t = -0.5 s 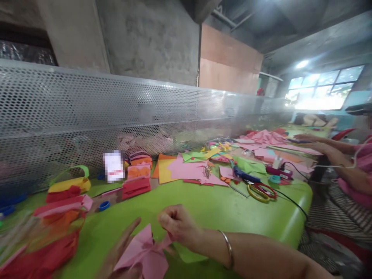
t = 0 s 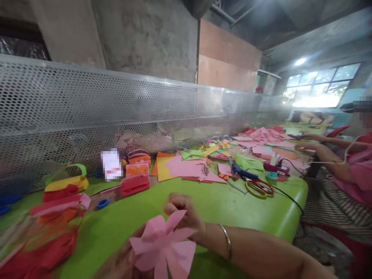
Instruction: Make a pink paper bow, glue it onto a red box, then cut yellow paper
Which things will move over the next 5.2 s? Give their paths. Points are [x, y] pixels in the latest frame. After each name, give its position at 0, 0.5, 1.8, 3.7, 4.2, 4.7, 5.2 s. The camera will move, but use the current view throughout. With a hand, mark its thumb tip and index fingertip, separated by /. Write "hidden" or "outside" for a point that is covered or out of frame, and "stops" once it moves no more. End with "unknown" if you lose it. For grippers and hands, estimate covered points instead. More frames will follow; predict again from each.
pink paper bow cutout: [163, 246] [160, 250] [132, 250] hidden outside [142, 269] [132, 249]
pink paper bow cutout: [163, 246] [162, 255] [135, 263] hidden outside [142, 269] [132, 249]
slim metal craft knife: [236, 187] [236, 187] [236, 187] hidden [165, 241] [155, 226] [155, 225]
left hand: [135, 240]/[149, 216] [130, 249]/[150, 231] [142, 244]/[127, 216] unknown
right hand: [165, 208]/[179, 216] [166, 208]/[180, 219] [117, 217]/[140, 218] [228, 198]/[229, 204] [178, 237]/[178, 247] [159, 234]/[164, 237] [156, 228]/[160, 236]

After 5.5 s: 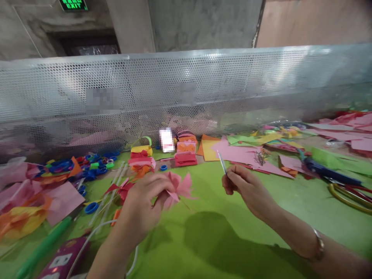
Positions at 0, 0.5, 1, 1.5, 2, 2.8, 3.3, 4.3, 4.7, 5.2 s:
pink paper bow cutout: [177, 190] [183, 208] [188, 214] [185, 222] [187, 221] [220, 254] [229, 263] [241, 256] [242, 258] [231, 241]
pink paper bow cutout: [177, 190] [183, 208] [188, 214] [185, 222] [187, 221] [220, 254] [229, 263] [241, 256] [242, 258] [231, 241]
slim metal craft knife: [223, 165] [209, 170] [202, 177] [199, 187] [200, 192] [259, 266] outside outside outside outside
left hand: [173, 191]/[175, 197] [176, 203]/[182, 210] [184, 206]/[187, 210] [174, 228]/[187, 220] [168, 235]/[169, 242] [213, 256]/[218, 276] [218, 235]/[229, 213] outside/[269, 271] outside/[266, 269] [245, 275]/[255, 245]
right hand: [225, 172]/[229, 181] [212, 177]/[216, 183] [202, 186]/[204, 189] [200, 195]/[202, 199] [210, 203]/[212, 203] [273, 266]/[275, 276] outside outside outside outside

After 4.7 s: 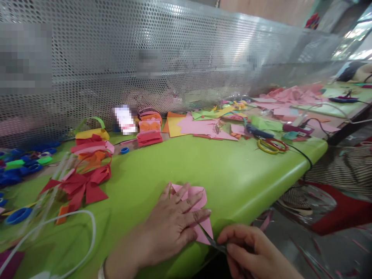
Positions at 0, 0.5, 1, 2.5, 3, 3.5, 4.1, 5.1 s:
pink paper bow cutout: [195, 211] [188, 202] [190, 205] [187, 204] [186, 202] [189, 204] [189, 207] [189, 209]
pink paper bow cutout: [195, 211] [188, 202] [190, 205] [187, 204] [186, 202] [189, 204] [189, 207] [189, 209]
slim metal craft knife: [213, 242] [215, 231] [213, 242] [206, 232] [207, 229] [207, 225] [216, 222] [193, 241]
left hand: [199, 232]/[211, 212] [196, 222]/[205, 198] [198, 225]/[208, 203] [178, 225]/[190, 215] [183, 198]/[181, 185] [181, 225]/[185, 216] [179, 233]/[191, 220] [179, 233]/[188, 226]
right hand: [222, 247]/[218, 243] [222, 234]/[216, 233] [216, 246]/[212, 242] [213, 235]/[209, 235] unknown

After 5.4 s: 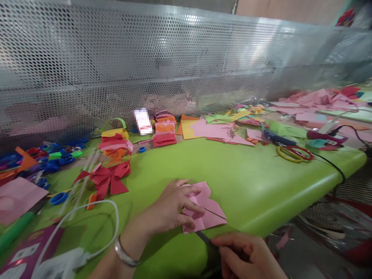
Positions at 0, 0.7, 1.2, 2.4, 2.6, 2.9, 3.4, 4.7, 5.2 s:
pink paper bow cutout: [203, 209] [203, 209] [196, 202] [181, 157] [178, 154] [172, 154] [165, 165] [108, 155] [139, 169]
pink paper bow cutout: [203, 209] [203, 209] [196, 202] [152, 173] [138, 188] [164, 191] [164, 191] [154, 205] [163, 194]
slim metal craft knife: [215, 215] [228, 172] [234, 150] [234, 150] [234, 150] [234, 150] [234, 150] [234, 150] hidden
left hand: [195, 232]/[204, 221] [195, 228]/[204, 221] [184, 184]/[186, 178] [138, 164]/[139, 164] [129, 173]/[135, 160] [126, 164]/[136, 150] [167, 167]/[167, 174] [116, 162]/[112, 158] unknown

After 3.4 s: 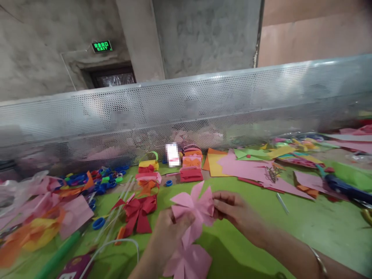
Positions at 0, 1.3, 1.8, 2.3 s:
pink paper bow cutout: [194, 209] [147, 188] [169, 208] [199, 233]
pink paper bow cutout: [189, 262] [179, 256] [190, 244] [200, 233]
left hand: [196, 213]/[196, 221] [151, 194]/[149, 191] unknown
right hand: [211, 199]/[211, 208] outside unknown

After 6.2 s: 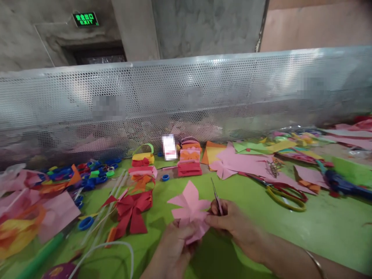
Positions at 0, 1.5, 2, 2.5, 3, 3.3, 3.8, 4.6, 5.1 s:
pink paper bow cutout: [191, 211] [173, 197] [173, 197] [174, 196] [178, 197] [179, 196] [178, 198] stops
pink paper bow cutout: [191, 211] [173, 197] [173, 197] [174, 196] [178, 197] [179, 196] [178, 198] stops
slim metal craft knife: [217, 198] [198, 216] [198, 217] [199, 220] [199, 221] [198, 221] [199, 221] stops
left hand: [202, 218]/[197, 216] [188, 209]/[183, 206] [189, 210]/[184, 208] [188, 211]/[188, 209] [189, 212]/[189, 212] [188, 212]/[190, 212] [191, 213]/[191, 208] [190, 211]/[190, 210] [193, 213]/[191, 208]
right hand: [203, 214]/[216, 215] [201, 221]/[196, 234] [203, 224]/[199, 240] [204, 227]/[200, 235] [204, 229]/[203, 238] [204, 228]/[203, 236] [205, 229]/[205, 237] [203, 229]/[201, 235] [203, 230]/[201, 237]

